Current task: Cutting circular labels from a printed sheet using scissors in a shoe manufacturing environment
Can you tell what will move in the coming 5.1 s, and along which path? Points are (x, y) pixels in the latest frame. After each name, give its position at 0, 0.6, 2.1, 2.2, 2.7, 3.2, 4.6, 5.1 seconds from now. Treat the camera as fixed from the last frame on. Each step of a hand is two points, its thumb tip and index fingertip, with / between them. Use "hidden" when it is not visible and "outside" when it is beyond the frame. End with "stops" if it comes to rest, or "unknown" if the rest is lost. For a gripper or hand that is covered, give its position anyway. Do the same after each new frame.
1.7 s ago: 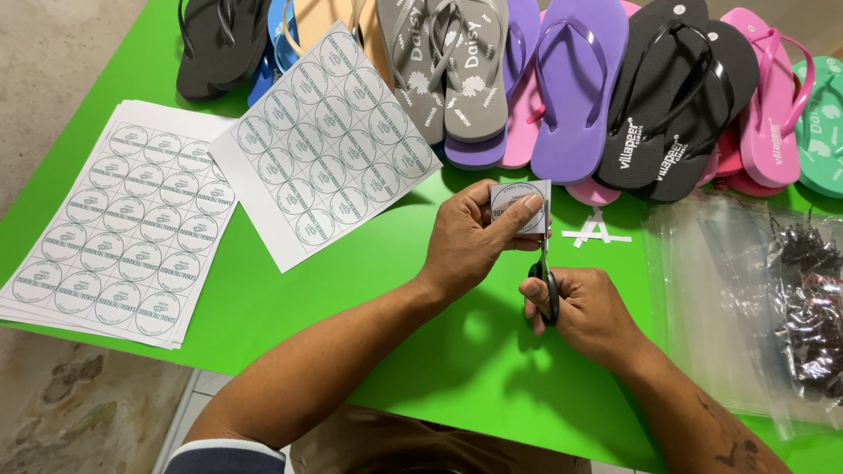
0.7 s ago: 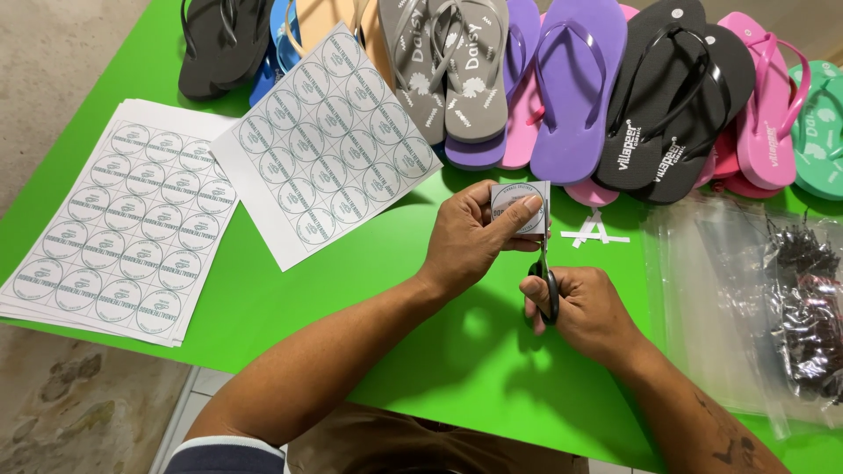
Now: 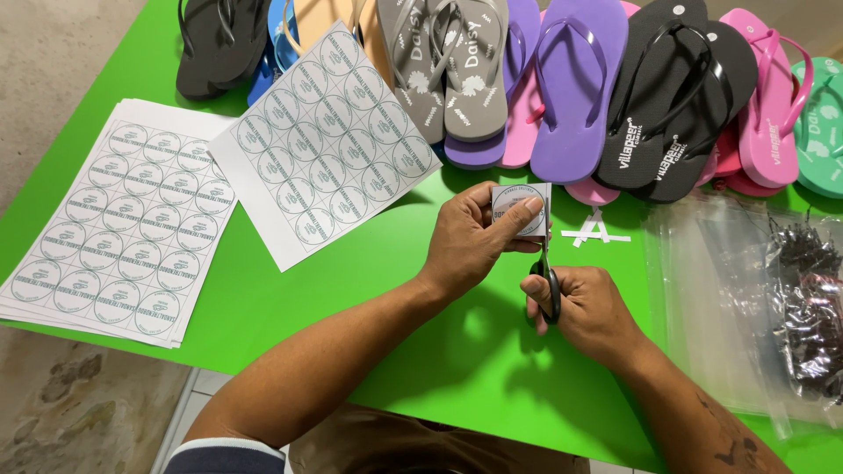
black-handled scissors: (545, 262) (546, 262) (548, 261) (547, 261) (548, 261) (545, 262) (558, 252) (628, 242)
small square cut paper label: (520, 209) (522, 216) (523, 219) (524, 219) (524, 220) (521, 221) (528, 229) (522, 233)
left hand: (538, 199)/(531, 207) (536, 201)/(529, 210) (540, 205)/(532, 212) (539, 205)/(532, 211) (538, 204)/(530, 211) (538, 202)/(533, 206) (539, 211)/(536, 213) (540, 217)/(532, 215)
right hand: (521, 273)/(529, 316) (520, 276)/(528, 316) (523, 272)/(531, 314) (522, 272)/(530, 314) (522, 270)/(531, 314) (522, 274)/(531, 315) (532, 254)/(537, 305) (558, 236)/(583, 225)

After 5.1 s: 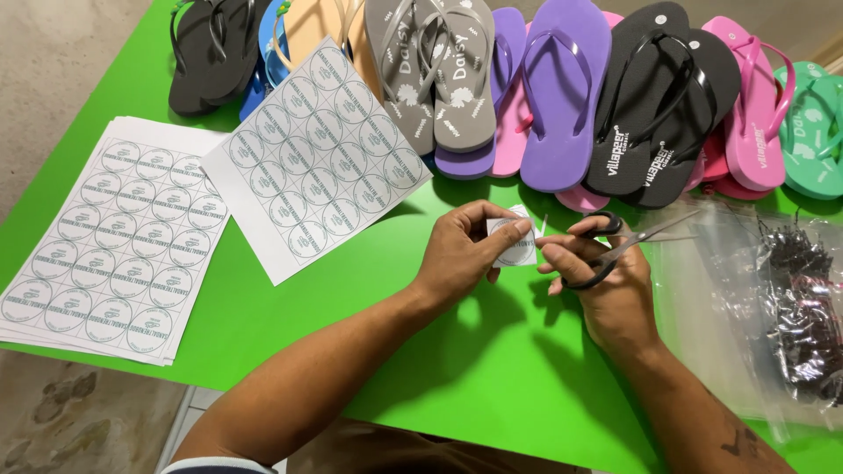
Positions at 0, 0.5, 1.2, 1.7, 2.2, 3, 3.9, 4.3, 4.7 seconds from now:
black-handled scissors: (616, 249) (625, 247) (639, 252) (635, 249) (642, 248) (596, 243) (587, 250) (606, 249) (631, 234)
small square cut paper label: (511, 242) (533, 236) (549, 225) (547, 225) (524, 222) (507, 220) stops
printed sheet of circular labels: (316, 159) (316, 159) (316, 159) (316, 159) (316, 159) (316, 159) (306, 157) (385, 127) (492, 165)
left hand: (528, 226)/(521, 224) (526, 232)/(518, 228) (537, 236)/(527, 242) (542, 234)/(519, 177) (514, 226)/(505, 209) (510, 236)/(503, 217) (411, 177)/(423, 142) (483, 191)/(508, 168) (559, 305)/(541, 302)
right hand: (547, 244)/(572, 232) (558, 243)/(586, 230) (568, 236)/(599, 223) (563, 237)/(597, 225) (566, 227)/(602, 220) (543, 250)/(574, 232) (524, 258)/(545, 236) (536, 242)/(541, 234) (568, 234)/(608, 220)

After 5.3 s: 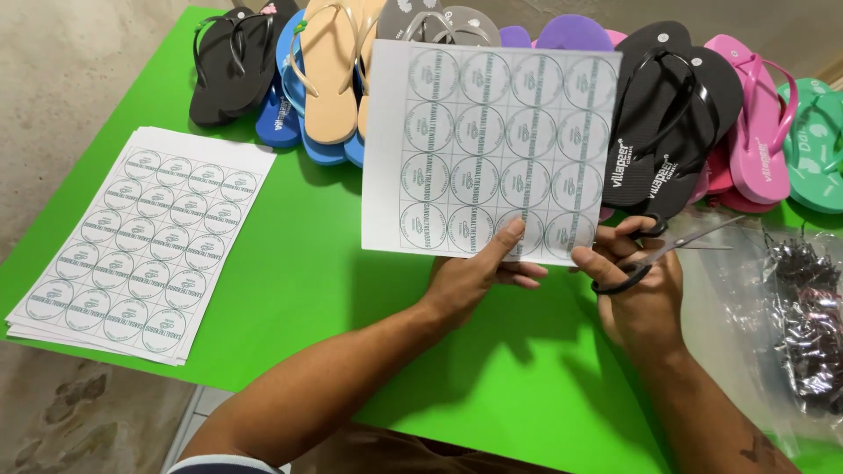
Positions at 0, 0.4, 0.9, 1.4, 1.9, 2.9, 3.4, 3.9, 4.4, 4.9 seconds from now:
black-handled scissors: (653, 254) (641, 252) (543, 284) (541, 284) (542, 283) (541, 280) stops
printed sheet of circular labels: (489, 154) (483, 125) (438, 106) (471, 119) (476, 129) (475, 132) (466, 135) stops
left hand: (524, 226)/(540, 249) (517, 216)/(528, 227) (500, 204)/(498, 207) (525, 220)/(534, 212) (526, 233)/(522, 212) (523, 240)/(520, 218) (518, 237)/(519, 222) (523, 233)/(523, 216) stops
right hand: (584, 255)/(622, 232) (582, 244)/(614, 230) (532, 300)/(521, 326) (531, 308)/(514, 324) (524, 293)/(518, 326) (523, 287)/(524, 330) (519, 288)/(525, 332) stops

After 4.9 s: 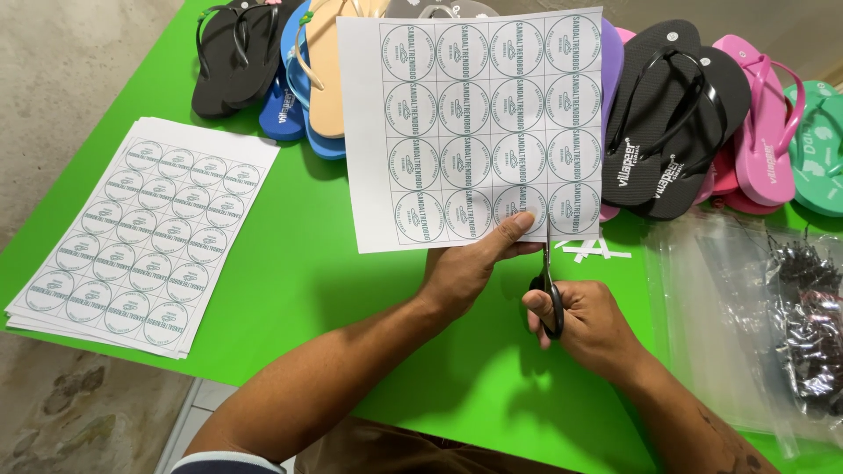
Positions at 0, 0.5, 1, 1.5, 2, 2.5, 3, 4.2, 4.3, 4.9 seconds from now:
black-handled scissors: (547, 274) (551, 276) (550, 274) (550, 274) (556, 274) (556, 272) (558, 273) stops
printed sheet of circular labels: (473, 133) (483, 135) (480, 135) (484, 135) (491, 140) (490, 140) (496, 145) stops
left hand: (529, 227)/(530, 216) (537, 236)/(538, 220) (536, 232)/(535, 212) (535, 234)/(539, 217) (544, 239)/(543, 223) (540, 240)/(537, 227) (547, 233)/(543, 226) (549, 235)/(546, 229) (549, 238)/(546, 234) (542, 234)/(540, 228)
right hand: (521, 288)/(530, 331) (526, 289)/(532, 330) (524, 287)/(532, 331) (525, 289)/(533, 332) (532, 288)/(537, 330) (529, 286)/(536, 331) (534, 286)/(539, 329) stops

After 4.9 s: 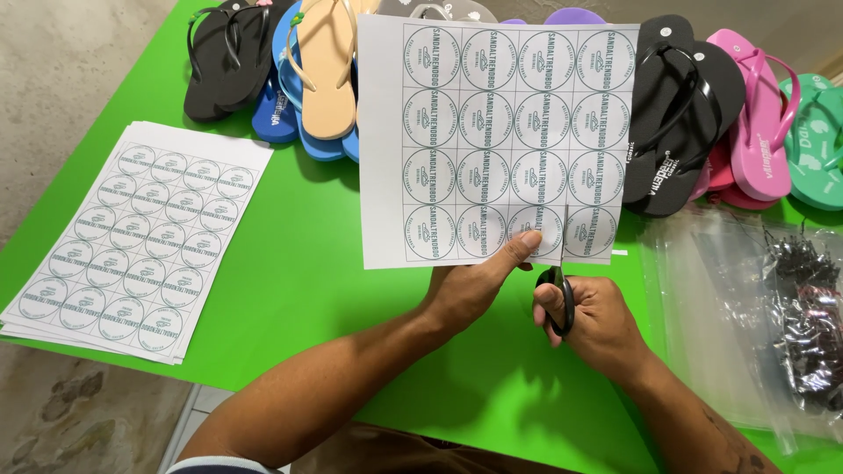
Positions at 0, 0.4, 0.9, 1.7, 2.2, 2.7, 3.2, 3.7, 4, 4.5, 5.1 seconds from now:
black-handled scissors: (560, 269) (561, 268) (561, 267) (560, 264) (565, 263) (564, 262) (568, 261) (571, 260) stops
printed sheet of circular labels: (495, 146) (507, 148) (504, 152) (500, 153) (509, 157) (506, 158) (512, 160) (515, 164) stops
left hand: (536, 233)/(535, 227) (536, 235)/(532, 232) (536, 235)/(533, 237) (545, 224)/(535, 227) (543, 226)/(537, 215) (540, 225)/(535, 220) (542, 226)/(539, 218) (551, 239)/(543, 224) (550, 237)/(542, 224) (541, 226)/(538, 235) (550, 244)/(544, 220)
right hand: (532, 280)/(537, 324) (536, 280)/(538, 325) (534, 278)/(539, 324) (534, 277)/(539, 323) (541, 275)/(543, 320) (539, 274)/(545, 320) (541, 272)/(546, 318) (547, 268)/(548, 317) (544, 269)/(549, 317) (543, 272)/(548, 317) (551, 265)/(550, 313)

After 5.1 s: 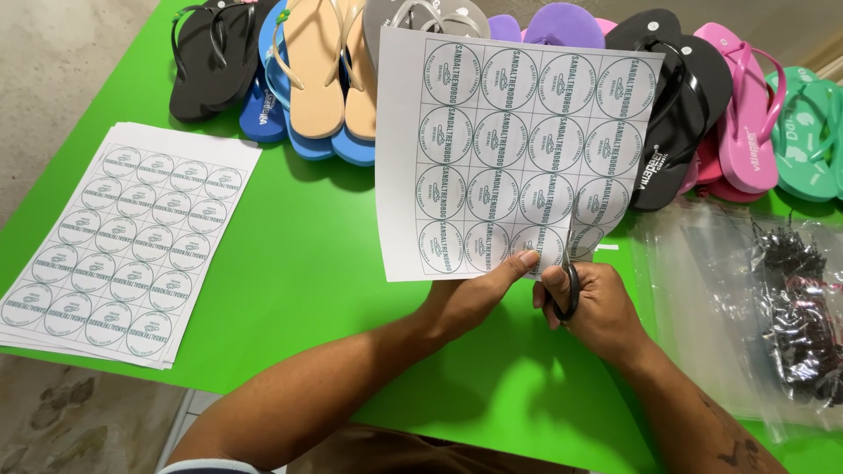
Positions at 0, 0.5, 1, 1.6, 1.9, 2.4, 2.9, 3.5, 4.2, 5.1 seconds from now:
black-handled scissors: (566, 254) (566, 253) (574, 250) (574, 249) (574, 249) (580, 248) (580, 247) (579, 247) (585, 244) (589, 243)
printed sheet of circular labels: (508, 163) (506, 163) (519, 166) (519, 168) (519, 169) (529, 175) (527, 176) (526, 175) (532, 178) (539, 181)
left hand: (540, 240)/(534, 216) (540, 242)/(527, 217) (555, 246)/(537, 222) (561, 253)/(542, 225) (560, 253)/(543, 226) (563, 256)/(543, 226) (563, 255)/(541, 228) (563, 254)/(546, 233) (572, 261)/(548, 229) (579, 260)/(551, 237)
right hand: (541, 260)/(541, 309) (539, 260)/(542, 309) (551, 257)/(550, 306) (549, 257)/(549, 307) (547, 258)/(550, 308) (554, 254)/(561, 312) (555, 254)/(563, 311) (550, 255)/(557, 306) (558, 250)/(570, 308) (560, 248)/(570, 309)

